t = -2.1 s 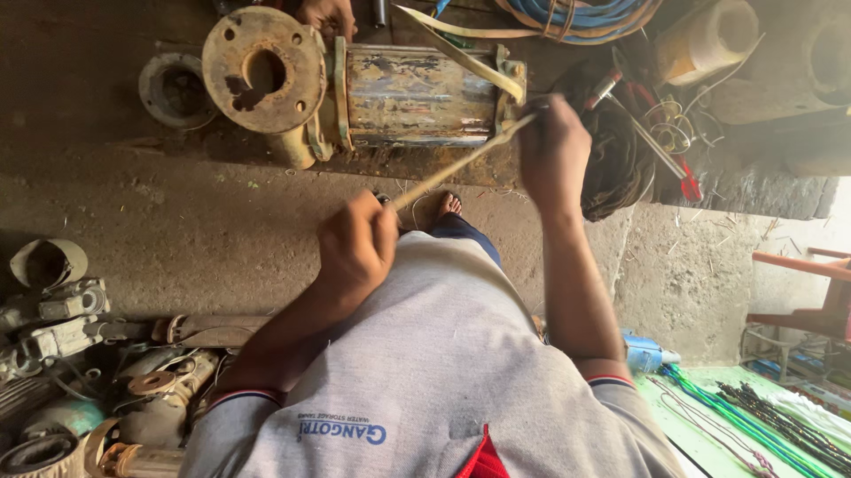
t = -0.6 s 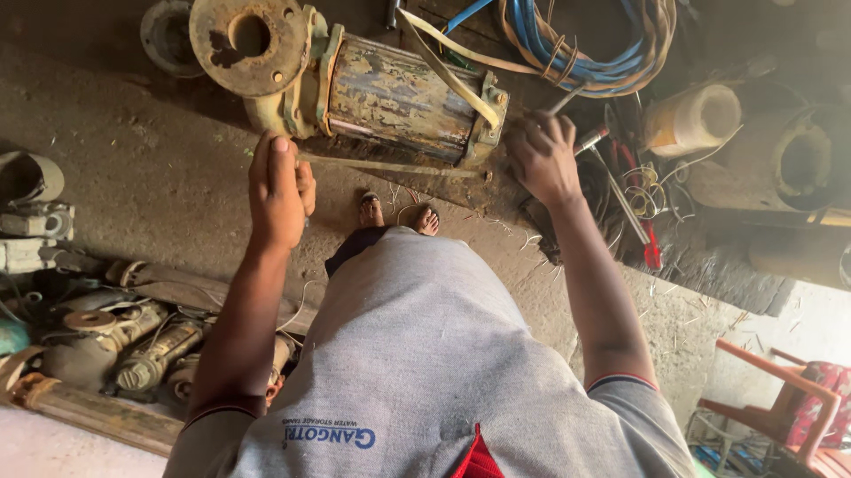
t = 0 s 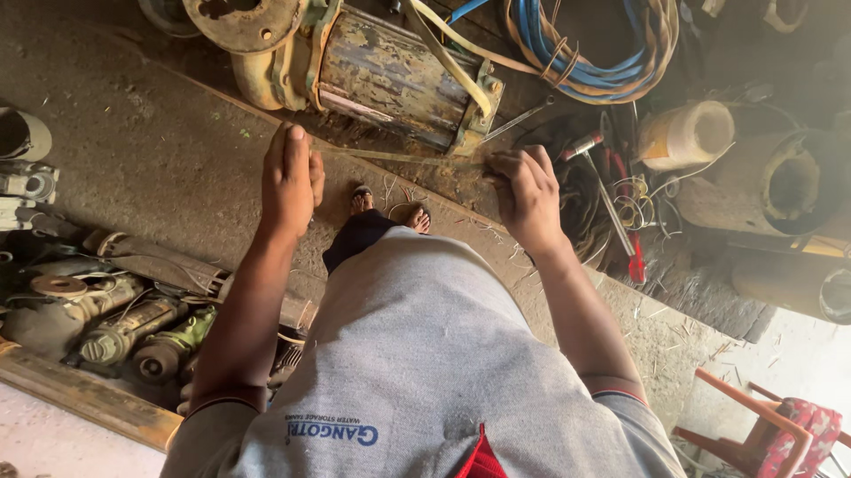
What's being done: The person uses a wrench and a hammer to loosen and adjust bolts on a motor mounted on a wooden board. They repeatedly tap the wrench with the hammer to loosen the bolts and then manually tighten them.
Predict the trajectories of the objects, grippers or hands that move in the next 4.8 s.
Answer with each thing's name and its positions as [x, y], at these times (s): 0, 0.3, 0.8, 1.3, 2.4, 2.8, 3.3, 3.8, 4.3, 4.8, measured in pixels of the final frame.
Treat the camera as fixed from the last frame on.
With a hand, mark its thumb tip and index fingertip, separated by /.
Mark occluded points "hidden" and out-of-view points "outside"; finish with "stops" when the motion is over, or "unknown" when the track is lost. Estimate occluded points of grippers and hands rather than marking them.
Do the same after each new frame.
long threaded bolt rod: [399, 157] [419, 162] [449, 167] [468, 173] [547, 223] [625, 205] [540, 176] [533, 177] [518, 169] [487, 156]
left hand: [296, 130]/[306, 153] [320, 125]/[324, 152] [371, 122]/[381, 136] [395, 121]/[394, 142] [509, 197]/[511, 176] [550, 185]/[561, 161] [434, 182]/[437, 182] [431, 179]/[433, 178] [458, 153]/[460, 148] [432, 146]/[432, 141]
right hand: [494, 172]/[496, 163] [511, 181]/[516, 174] [528, 199]/[536, 195] [556, 194]/[541, 212] [685, 199]/[672, 195] [638, 202]/[625, 198] [550, 173]/[539, 174] [542, 167]/[531, 172] [526, 162]/[519, 172] [517, 169]/[527, 165]

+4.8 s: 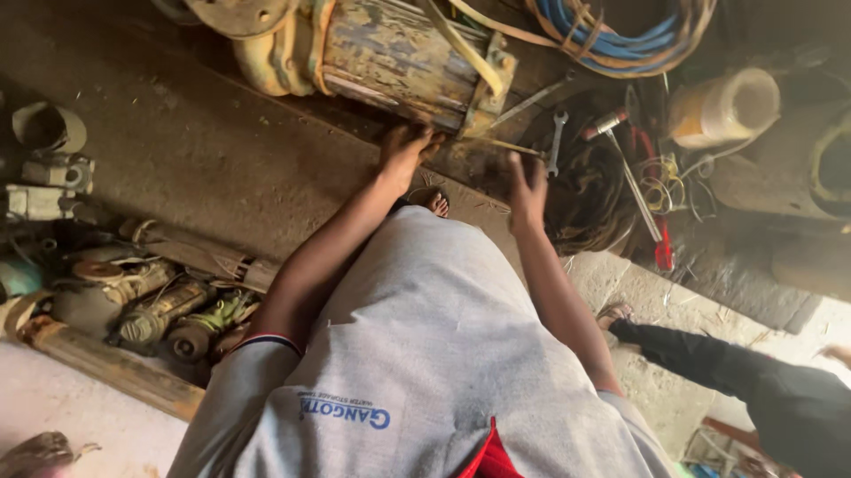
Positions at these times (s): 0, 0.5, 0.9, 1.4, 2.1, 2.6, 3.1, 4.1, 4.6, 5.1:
long threaded bolt rod: [485, 141] [449, 134] hidden hidden hidden hidden hidden hidden hidden hidden
left hand: [429, 130]/[429, 126] [347, 102]/[341, 91] [329, 96]/[327, 89] [369, 148]/[370, 146] [309, 100]/[311, 93] [325, 93]/[322, 95] stops
right hand: [515, 153]/[527, 149] [462, 141]/[464, 136] [436, 134]/[440, 139] [422, 145]/[403, 158] [407, 119]/[393, 110] [404, 116]/[405, 106] [407, 118]/[408, 112] [416, 122]/[420, 112] [429, 126]/[434, 115] [427, 126]/[434, 113]

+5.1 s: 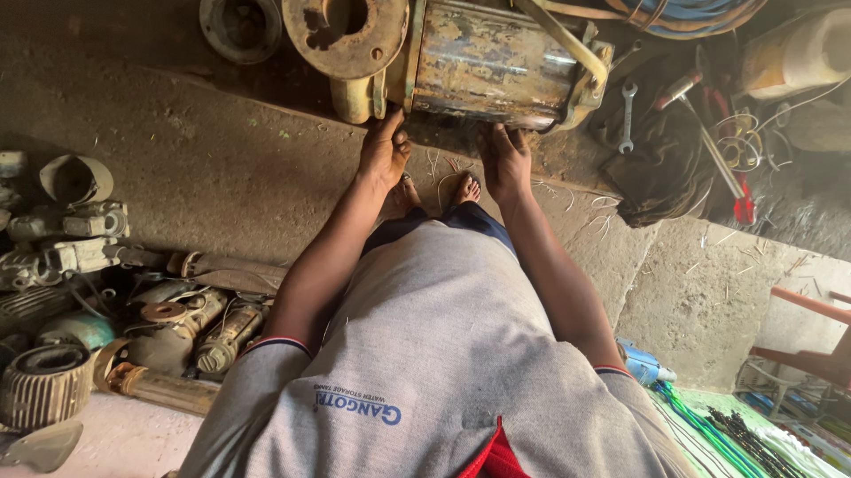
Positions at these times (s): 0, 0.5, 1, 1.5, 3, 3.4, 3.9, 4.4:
short silver open-ended wrench: [628, 118] [628, 118] [628, 118] [628, 118] [628, 118] [628, 118] [629, 110] [644, 106]
left hand: [397, 112]/[393, 111] [399, 111]/[398, 111] [397, 110]/[396, 114] [397, 109]/[396, 110] [391, 112]/[390, 112] [391, 112]/[391, 112] [417, 159]/[422, 154] [439, 121]/[440, 113]
right hand: [500, 128]/[503, 114] [504, 130]/[511, 116] [505, 127]/[506, 123] [505, 125]/[507, 113] [502, 124]/[500, 115] [501, 130]/[497, 124] [617, 135]/[632, 124] [644, 124]/[667, 115]

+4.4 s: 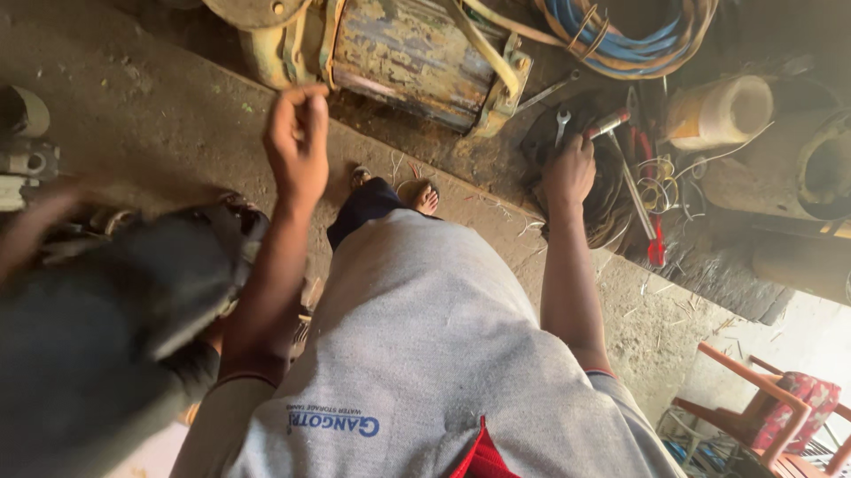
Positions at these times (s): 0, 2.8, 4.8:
long dark ring spanner: [547, 92] [543, 72] [540, 31]
left hand: [319, 102]/[322, 94] outside outside
right hand: [553, 145]/[573, 140] [534, 86]/[530, 94] [541, 28]/[542, 18]

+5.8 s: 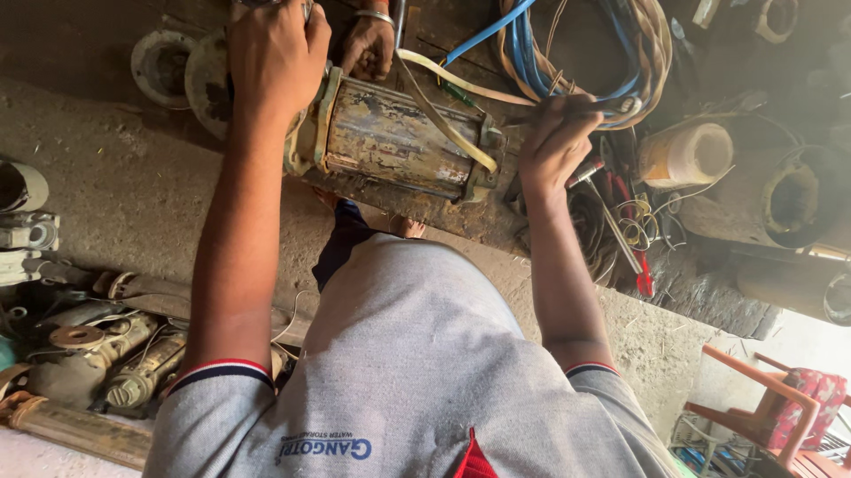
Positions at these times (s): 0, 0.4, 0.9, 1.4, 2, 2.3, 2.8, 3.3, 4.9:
long dark ring spanner: [572, 113] [548, 155] [510, 103] [559, 121] [552, 65] [515, 100] [548, 160] [516, 193] [552, 129]
right hand: [560, 104]/[571, 101] [536, 127]/[539, 131] [505, 74]/[502, 84] [554, 102]/[563, 102] [545, 58]/[557, 49] [523, 65]/[526, 64] [532, 130]/[557, 140] [511, 157]/[514, 152] [550, 107]/[549, 100]

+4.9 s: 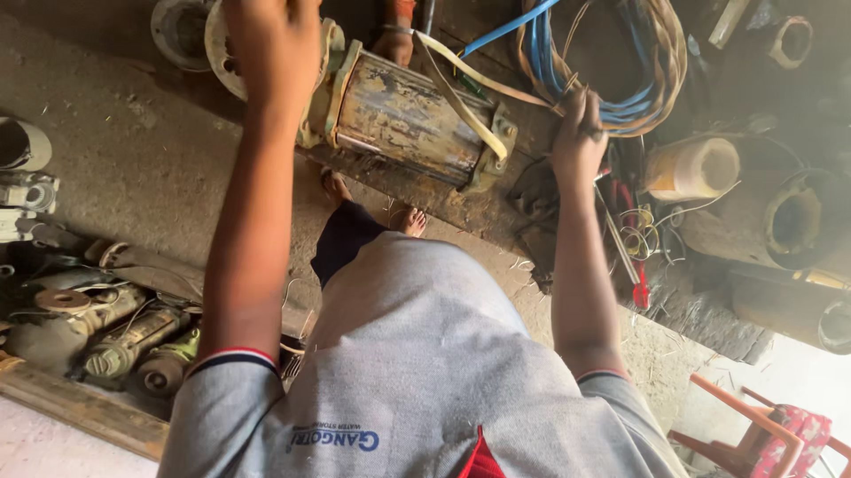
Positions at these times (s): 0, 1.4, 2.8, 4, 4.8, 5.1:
short silver open-ended wrench: hidden [337, 170] [342, 162] [349, 156] hidden hidden
long dark ring spanner: [574, 117] [476, 216] [476, 222] [499, 243] [517, 199] [510, 225]
right hand: [575, 95]/[574, 87] [471, 241]/[482, 210] [465, 243]/[483, 213] [498, 215]/[496, 202] [503, 192]/[491, 188] [504, 227]/[512, 201]

